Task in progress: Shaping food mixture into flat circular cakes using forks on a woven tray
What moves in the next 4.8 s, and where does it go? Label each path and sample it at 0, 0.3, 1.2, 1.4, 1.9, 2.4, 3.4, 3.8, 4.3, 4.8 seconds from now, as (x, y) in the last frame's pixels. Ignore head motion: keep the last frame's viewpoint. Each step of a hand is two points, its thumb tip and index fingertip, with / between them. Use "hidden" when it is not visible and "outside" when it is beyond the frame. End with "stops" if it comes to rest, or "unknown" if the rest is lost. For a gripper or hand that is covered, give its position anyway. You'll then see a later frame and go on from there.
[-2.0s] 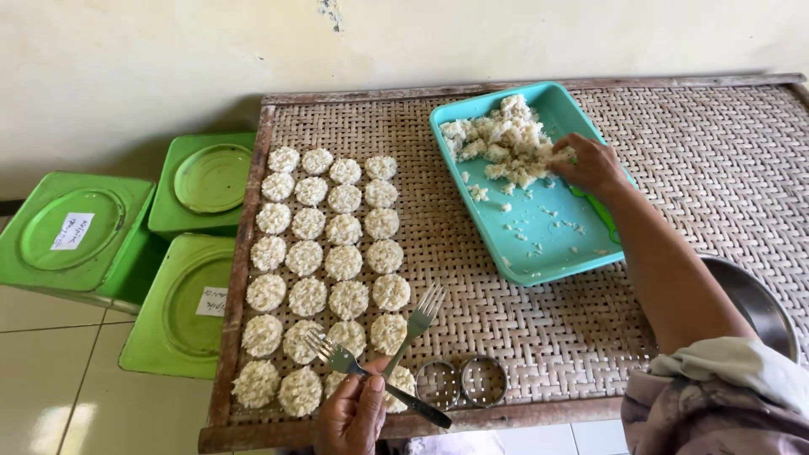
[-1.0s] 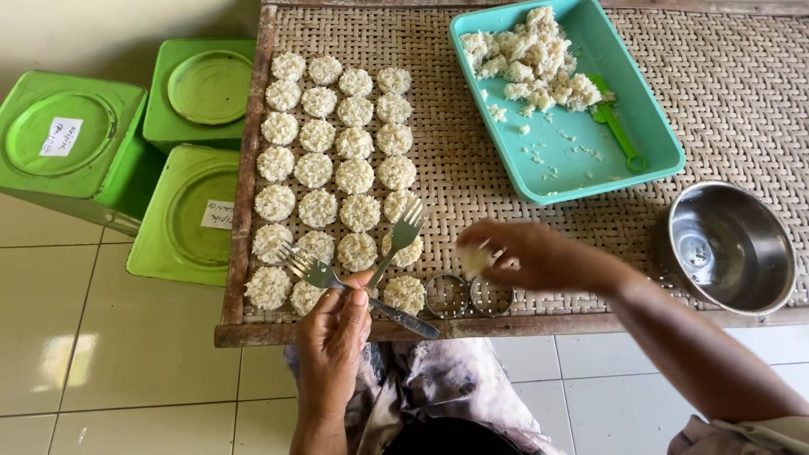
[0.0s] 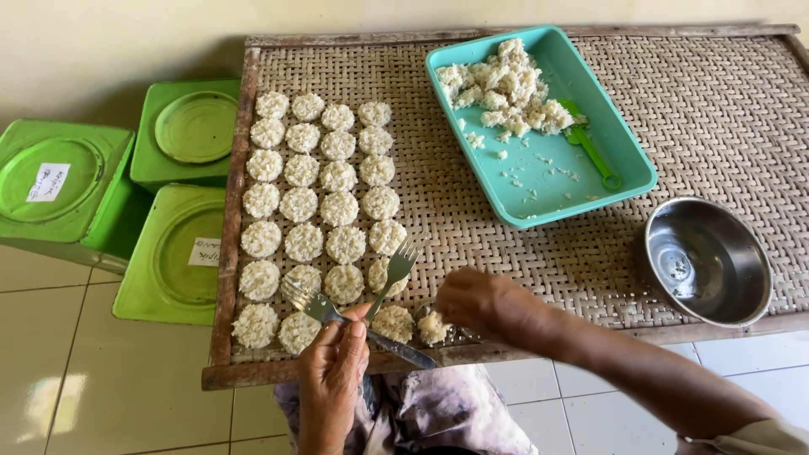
metal fork: (355, 327) (367, 313) (382, 303) (382, 305) (378, 307) (375, 313) (388, 323) (386, 319) (394, 303) (444, 270)
metal fork: (383, 293) (398, 280) (412, 273) (410, 273) (408, 276) (406, 283) (414, 293) (416, 289) (418, 268) (474, 238)
clump of sticky rice: hidden hidden (555, 119) (569, 106) (571, 106) (555, 136) (482, 318) stops
left hand: (360, 332)/(374, 311) (373, 319)/(385, 303) (386, 307)/(398, 295) (386, 307)/(397, 295) (384, 312)/(397, 298) (381, 321)/(394, 301) (392, 327)/(403, 310) (393, 325)/(403, 306) (401, 303)/(410, 283) (456, 276)/(460, 254)
right hand: (463, 284)/(476, 293) (591, 98)/(597, 114) (559, 131)/(556, 107) (567, 114)/(566, 96) (573, 110)/(575, 93) (572, 159)/(549, 122) (526, 256)/(519, 256) (596, 137)/(584, 133) (596, 172)/(578, 136) (497, 298)/(487, 282)

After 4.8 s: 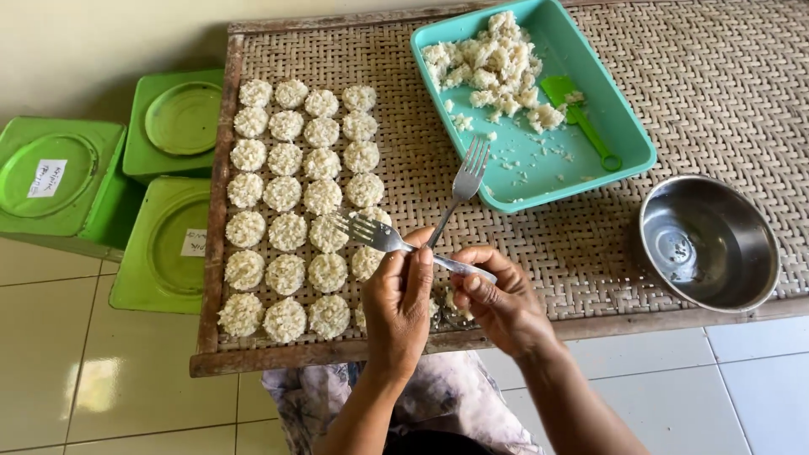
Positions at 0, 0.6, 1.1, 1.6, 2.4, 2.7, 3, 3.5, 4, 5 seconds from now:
metal fork: (417, 250) (596, 273) (544, 317) (529, 304) (534, 305) (521, 305) (535, 302) (527, 303) (522, 295) (523, 303)
metal fork: (446, 217) (422, 311) (426, 340) (425, 346) (420, 325) (419, 326) (424, 324) (404, 327) (402, 330) (420, 325)
left hand: (427, 257)/(433, 234) (406, 334)/(410, 317) (407, 368)/(413, 342) (404, 372)/(410, 351) (402, 351)/(408, 331) (404, 349)/(408, 328) (407, 349)/(412, 330) (392, 353)/(397, 329) (388, 354)/(392, 332) (400, 352)/(405, 331)
right hand: (472, 279)/(463, 262) (648, 279)/(633, 265) (562, 321)/(561, 306) (543, 312)/(536, 299) (548, 318)/(538, 308) (528, 316)/(520, 304) (547, 316)/(540, 306) (537, 315)/(528, 306) (531, 308)/(520, 297) (534, 315)/(527, 304)

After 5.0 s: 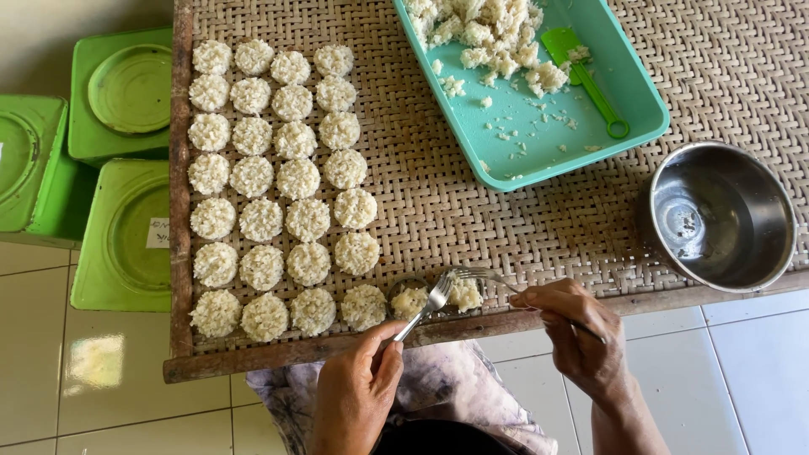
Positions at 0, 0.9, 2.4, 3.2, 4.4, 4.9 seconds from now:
metal fork: (528, 298) (564, 311) (543, 301) (524, 305) (523, 296) (535, 292)
metal fork: (415, 321) (408, 334) (415, 341) (410, 332) (417, 322) (414, 315)
left hand: (395, 352)/(400, 328) (391, 366)/(397, 340) (394, 371)/(399, 348) (392, 364)/(397, 340) (399, 350)/(403, 327) (397, 346)/(399, 320)
right hand: (540, 310)/(533, 299) (586, 316)/(579, 303) (555, 309)/(546, 295) (527, 316)/(523, 304) (529, 305)/(523, 299) (549, 303)/(540, 301)

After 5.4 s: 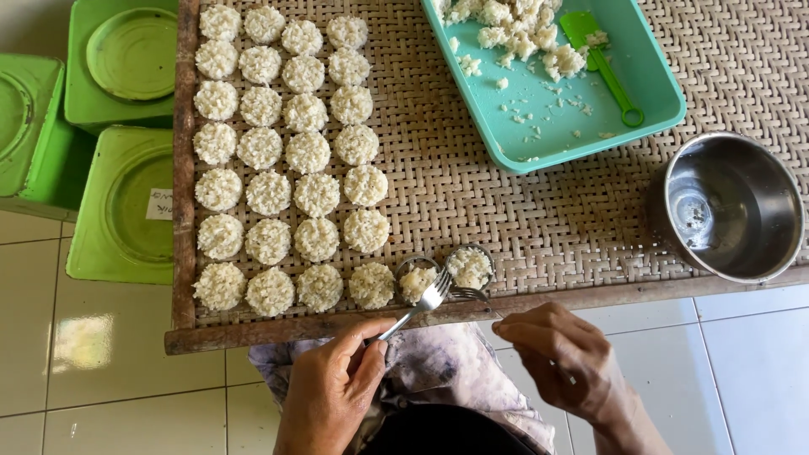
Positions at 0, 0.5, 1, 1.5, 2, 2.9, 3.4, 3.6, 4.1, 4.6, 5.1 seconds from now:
metal fork: (512, 326) (571, 315) (508, 331) (545, 315) (554, 310) (562, 290) (540, 304) (546, 300) (557, 299) (558, 303) (557, 290)
metal fork: (403, 320) (398, 325) (405, 341) (422, 318) (422, 314) (427, 297) (414, 315) (420, 315) (420, 320) (424, 318) (426, 314)
left hand: (382, 353)/(388, 328) (374, 358)/(383, 333) (380, 368)/(387, 342) (399, 349)/(404, 322) (399, 342)/(404, 316) (408, 326)/(411, 304) (394, 345)/(401, 317) (400, 344)/(406, 321) stops
right hand: (512, 339)/(512, 333) (585, 327)/(578, 314) (513, 352)/(509, 348) (559, 331)/(555, 330) (566, 320)/(560, 309) (566, 298)/(565, 293) (556, 315)/(547, 303) (556, 307)/(554, 295) (569, 305)/(563, 297) (573, 311)/(566, 298) (561, 298)/(558, 291)

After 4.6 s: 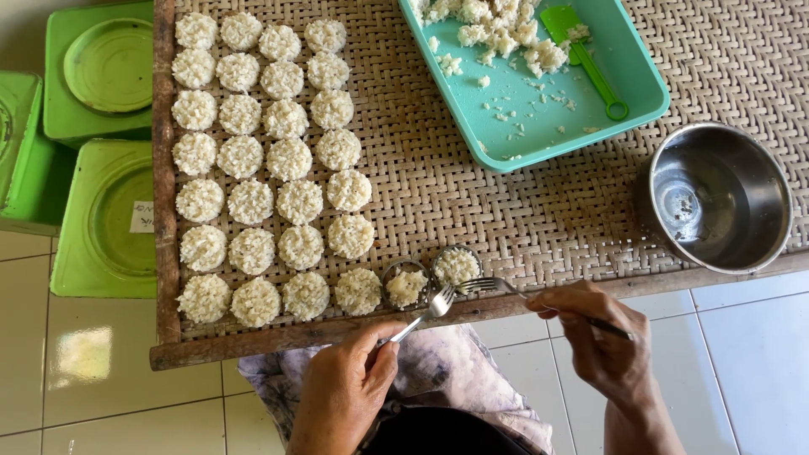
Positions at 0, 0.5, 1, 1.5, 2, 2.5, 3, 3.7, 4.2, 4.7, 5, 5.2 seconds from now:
metal fork: (544, 306) (542, 294) (543, 300) (544, 299) (562, 279) (523, 272) (469, 289) (460, 295) (486, 294) (486, 306) (491, 301) (485, 299)
metal fork: (412, 325) (414, 321) (407, 324) (402, 321) (406, 317) (348, 322) (351, 339) (354, 329) (370, 327) (373, 331) (361, 341) (365, 344)
left hand: (392, 354)/(399, 332) (392, 351)/(398, 329) (385, 355)/(391, 330) (383, 351)/(389, 327) (389, 344)/(393, 319) (328, 361)/(334, 332) (332, 375)/(337, 348) (338, 361)/(342, 338) (350, 361)/(355, 337) (355, 364)/(359, 337) (338, 376)/(344, 351) (342, 379)/(347, 356)
right hand: (559, 314)/(551, 301) (547, 301)/(543, 295) (547, 310)/(543, 302) (552, 307)/(547, 300) (569, 286)/(560, 281) (534, 285)/(522, 283) (484, 299)/(475, 289) (464, 306)/(455, 297) (497, 301)/(490, 296) (497, 312)/(490, 307) (511, 307)/(506, 293) (497, 302)/(493, 290)

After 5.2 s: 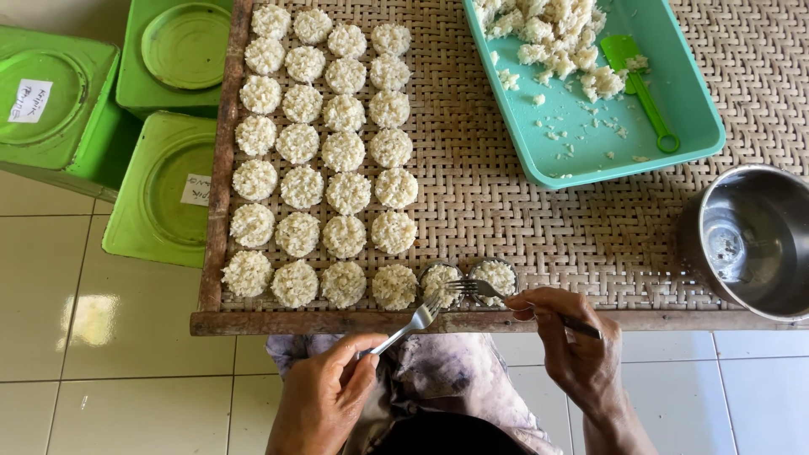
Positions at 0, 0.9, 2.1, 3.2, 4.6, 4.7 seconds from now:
metal fork: (523, 305) (499, 298) (504, 315) (498, 316) (642, 74) (634, 69)
metal fork: (397, 335) (391, 323) (378, 329) (394, 342) (409, 292) (408, 291)
left hand: (371, 366)/(378, 345) (367, 356)/(373, 334) (355, 365)/(362, 340) (362, 369)/(368, 342) (385, 322)/(391, 304) (385, 321)/(391, 304)
right hand: (535, 309)/(532, 296) (505, 309)/(502, 298) (515, 324)/(508, 315) (513, 325)/(506, 311) (676, 59)/(657, 71) (669, 52)/(651, 63)

